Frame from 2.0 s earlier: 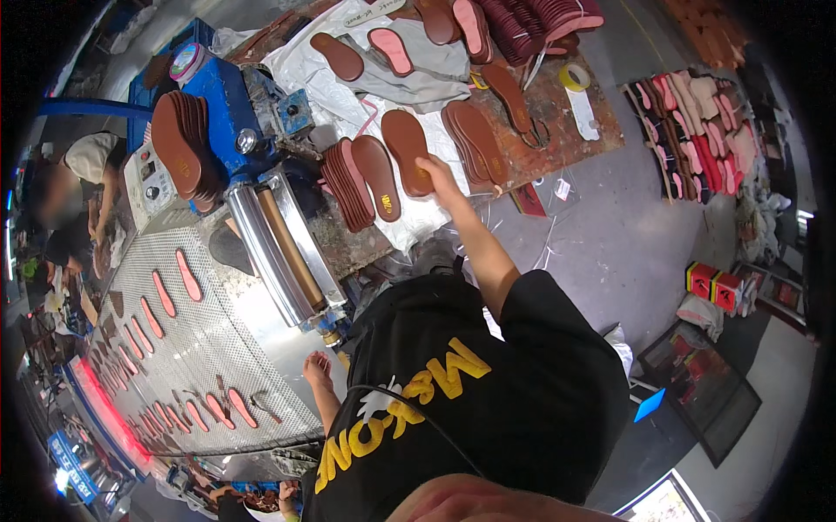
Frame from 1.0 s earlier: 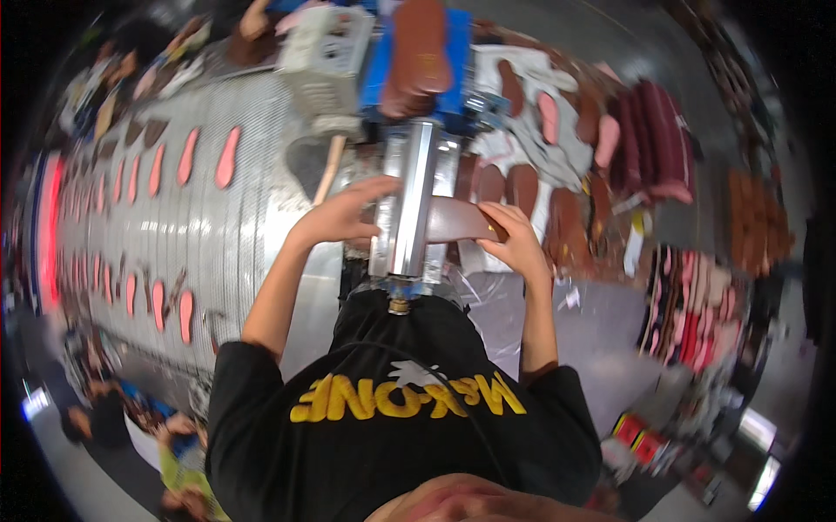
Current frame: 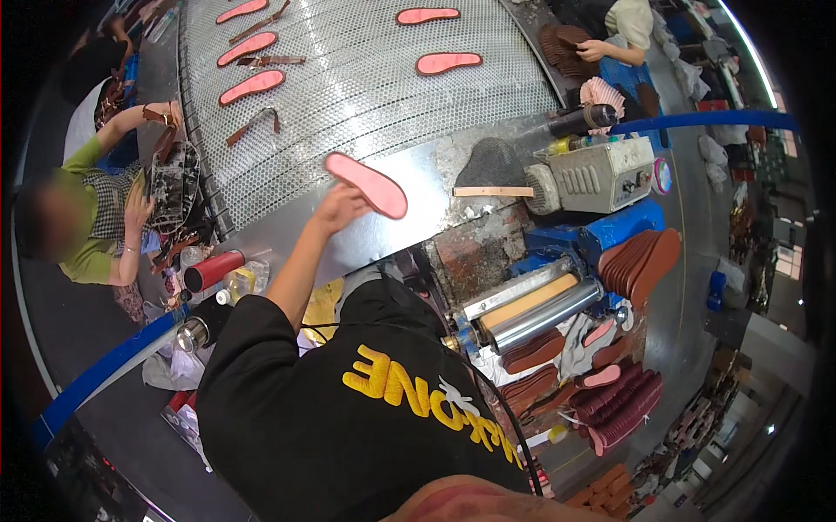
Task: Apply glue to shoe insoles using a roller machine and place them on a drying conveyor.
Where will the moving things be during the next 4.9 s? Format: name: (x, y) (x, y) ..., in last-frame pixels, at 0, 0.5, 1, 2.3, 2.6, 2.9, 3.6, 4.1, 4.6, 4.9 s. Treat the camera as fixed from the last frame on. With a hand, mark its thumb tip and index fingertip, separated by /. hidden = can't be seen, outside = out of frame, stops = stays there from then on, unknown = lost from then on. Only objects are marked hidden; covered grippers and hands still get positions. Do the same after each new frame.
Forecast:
brown insole with pink underside: (367, 184) (270, 154) (268, 139) (265, 111) stops
brown insole with pink underside: (656, 265) (656, 265) (656, 265) (609, 340) (532, 315) (522, 270) (375, 118) (429, 89) (451, 65) (451, 65)
left hand: (358, 191)/(364, 180) (259, 160)/(266, 159) (263, 157)/(269, 152) (477, 233)/(483, 229) (505, 299)/(548, 293) (498, 261)/(541, 253) (358, 113)/(366, 124) (408, 81)/(414, 87) (432, 108)/(430, 111) (429, 201)/(429, 204)
right hand: (455, 356)/(454, 351) (463, 380)/(462, 376) (473, 385)/(474, 381) (598, 371)/(617, 370) (536, 355)/(559, 343) (502, 351)/(526, 345) (427, 378)/(430, 370) (404, 394)/(406, 388) (450, 396)/(455, 396) (520, 359)/(526, 368)

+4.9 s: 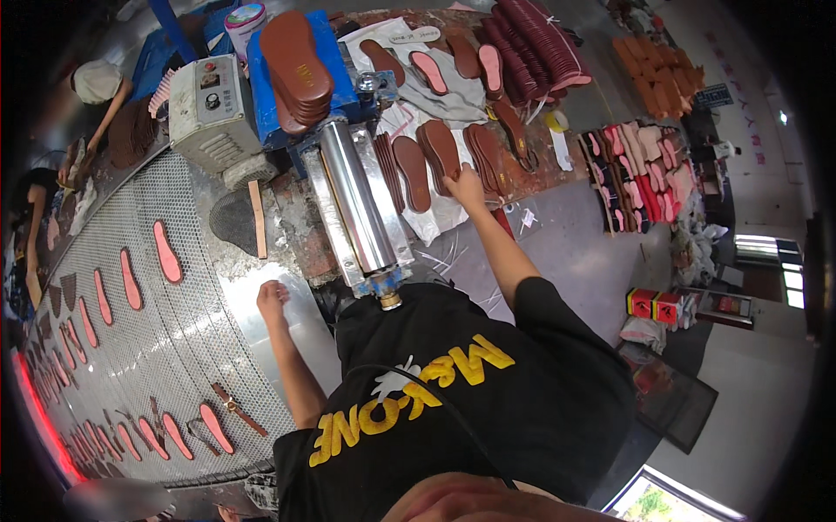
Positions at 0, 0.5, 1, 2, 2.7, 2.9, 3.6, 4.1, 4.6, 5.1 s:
brown insole with pink underside: (441, 149) (448, 141) (375, 195) (253, 385) (255, 415) (251, 416) (239, 420) stops
brown insole with pink underside: (297, 55) (297, 55) (297, 55) (297, 55) (297, 55) (297, 55) (350, 78) (385, 202) (294, 238) (213, 328)
left hand: (273, 283)/(277, 283) (292, 272)/(293, 275) (345, 244)/(333, 188) (256, 390)/(251, 384) (260, 412)/(259, 405) (254, 408)/(256, 403) (305, 279)/(306, 273) (337, 251)/(326, 201) (277, 281)/(263, 242) (207, 355)/(217, 348)
right hand: (446, 178)/(460, 169) (460, 169)/(473, 153) (419, 200)/(408, 164) (438, 253)/(433, 252) (480, 179)/(480, 177) (413, 83)/(418, 64) (419, 79)/(410, 64) (434, 175)/(421, 171) (440, 241)/(437, 252) (459, 280)/(453, 280)

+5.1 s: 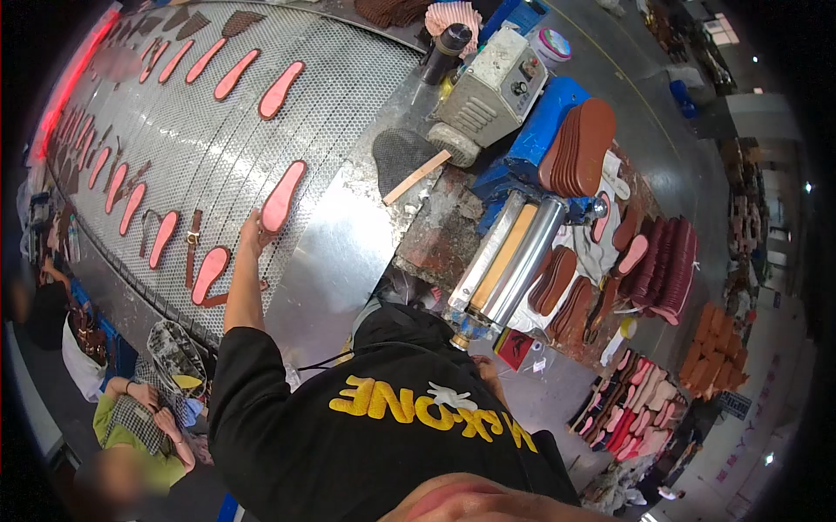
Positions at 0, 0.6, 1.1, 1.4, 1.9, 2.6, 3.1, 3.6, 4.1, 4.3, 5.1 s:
brown insole with pink underside: (283, 196) (328, 114) (311, 99) stops
brown insole with pink underside: (556, 279) (556, 279) (556, 279) (557, 279) (583, 288) (487, 238) (363, 274) (246, 308) (239, 298) (240, 296) (225, 284)
left hand: (258, 207)/(268, 212) (305, 119)/(308, 123) (319, 144)/(320, 145) (366, 216)/(370, 215) (431, 244)/(434, 231) (458, 242)/(479, 209) (365, 276)/(366, 252) (244, 308)/(249, 301) (242, 297)/(246, 296) (245, 295)/(249, 293) (347, 251)/(350, 250)
right hand: (474, 362)/(470, 358) (462, 386)/(459, 382) (520, 350)/(520, 350) (542, 298)/(555, 306) (573, 312)/(586, 305) (507, 312)/(510, 306) (484, 326)/(483, 326) (485, 324)/(484, 324) (484, 332)/(482, 332) (485, 334)/(483, 334) (573, 168)/(608, 162)

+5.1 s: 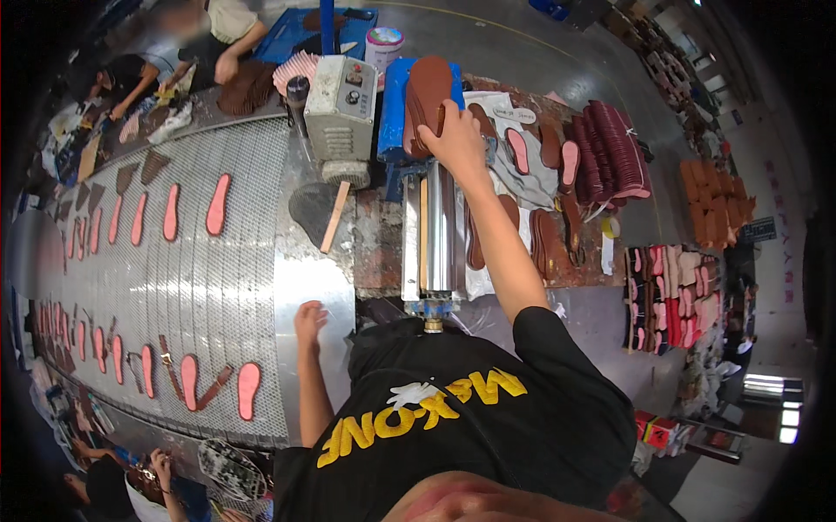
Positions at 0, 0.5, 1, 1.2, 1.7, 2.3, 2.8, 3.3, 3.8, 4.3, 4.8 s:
brown insole with pink underside: (430, 94) (461, 102) (507, 236) (472, 246) (372, 242) (246, 293) (239, 211) (264, 185) stops
left hand: (314, 308)/(317, 305) (367, 288)/(370, 287) (369, 268)/(370, 254) (392, 264)/(392, 226) (349, 266)/(354, 228) (243, 317)/(252, 318) (239, 235)/(243, 236) (310, 280)/(314, 283) (334, 331)/(335, 337) (339, 337)/(331, 342) (355, 331)/(332, 332)
right hand: (425, 127)/(452, 101) (474, 128)/(488, 117) (550, 237)/(550, 233) (510, 243)/(507, 239) (483, 294)/(479, 301) (471, 321)/(469, 324) (476, 340)/(474, 340) (597, 301)/(592, 301) (677, 390)/(674, 387) (682, 389)/(680, 388) (666, 387)/(663, 386)

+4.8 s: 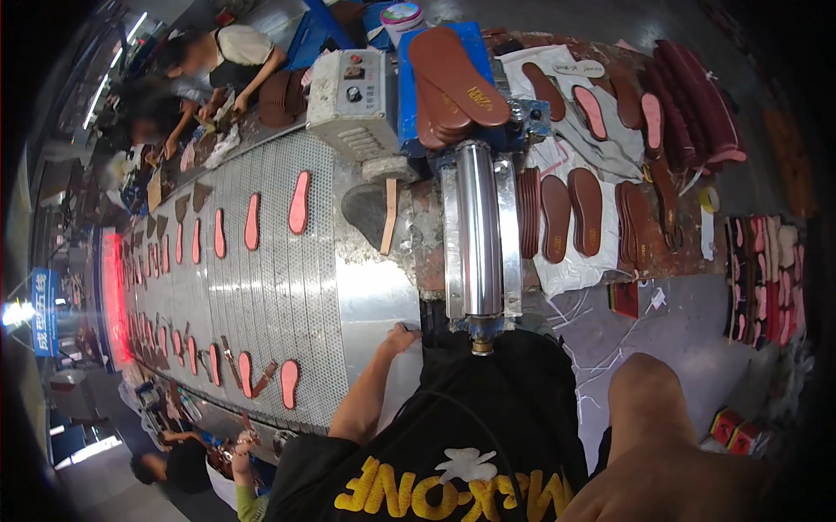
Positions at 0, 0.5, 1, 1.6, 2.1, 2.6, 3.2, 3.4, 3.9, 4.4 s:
right hand: outside outside outside outside outside outside outside outside (619, 220)/(621, 208) (624, 237)/(639, 241)

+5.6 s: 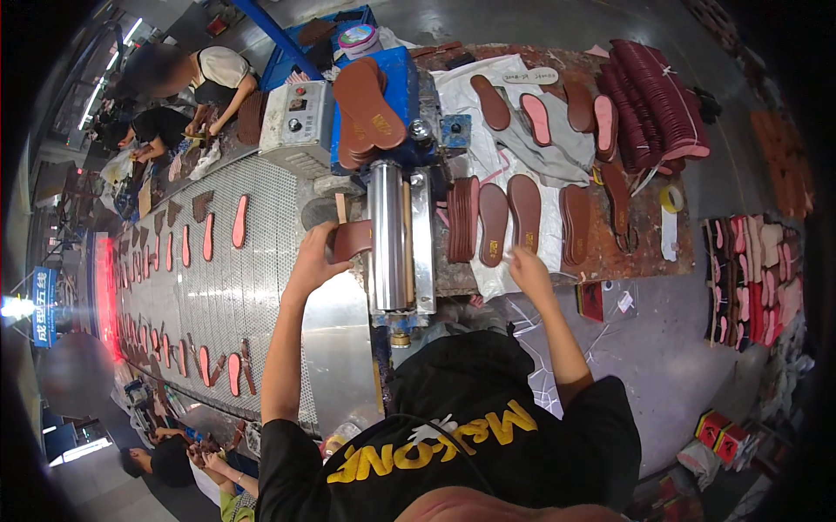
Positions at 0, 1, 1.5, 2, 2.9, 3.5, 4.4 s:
brown insole with pink underside: (370, 103) (370, 103) (370, 103) (379, 92) (363, 248) (327, 325) (265, 229)
brown insole with pink underside: (354, 239) (277, 382) (266, 388) stops
left hand: (346, 264)/(336, 222) (279, 389)/(281, 381) (300, 349)/(305, 348) (356, 295)/(359, 298) (344, 273)/(340, 237) (309, 340)/(325, 329) (299, 285)/(307, 286)
right hand: (515, 263)/(513, 254) (511, 320)/(507, 322) (470, 163)/(473, 139) (417, 99)/(416, 94) (498, 273)/(495, 282) (526, 317)/(527, 322) (509, 323)/(511, 337)

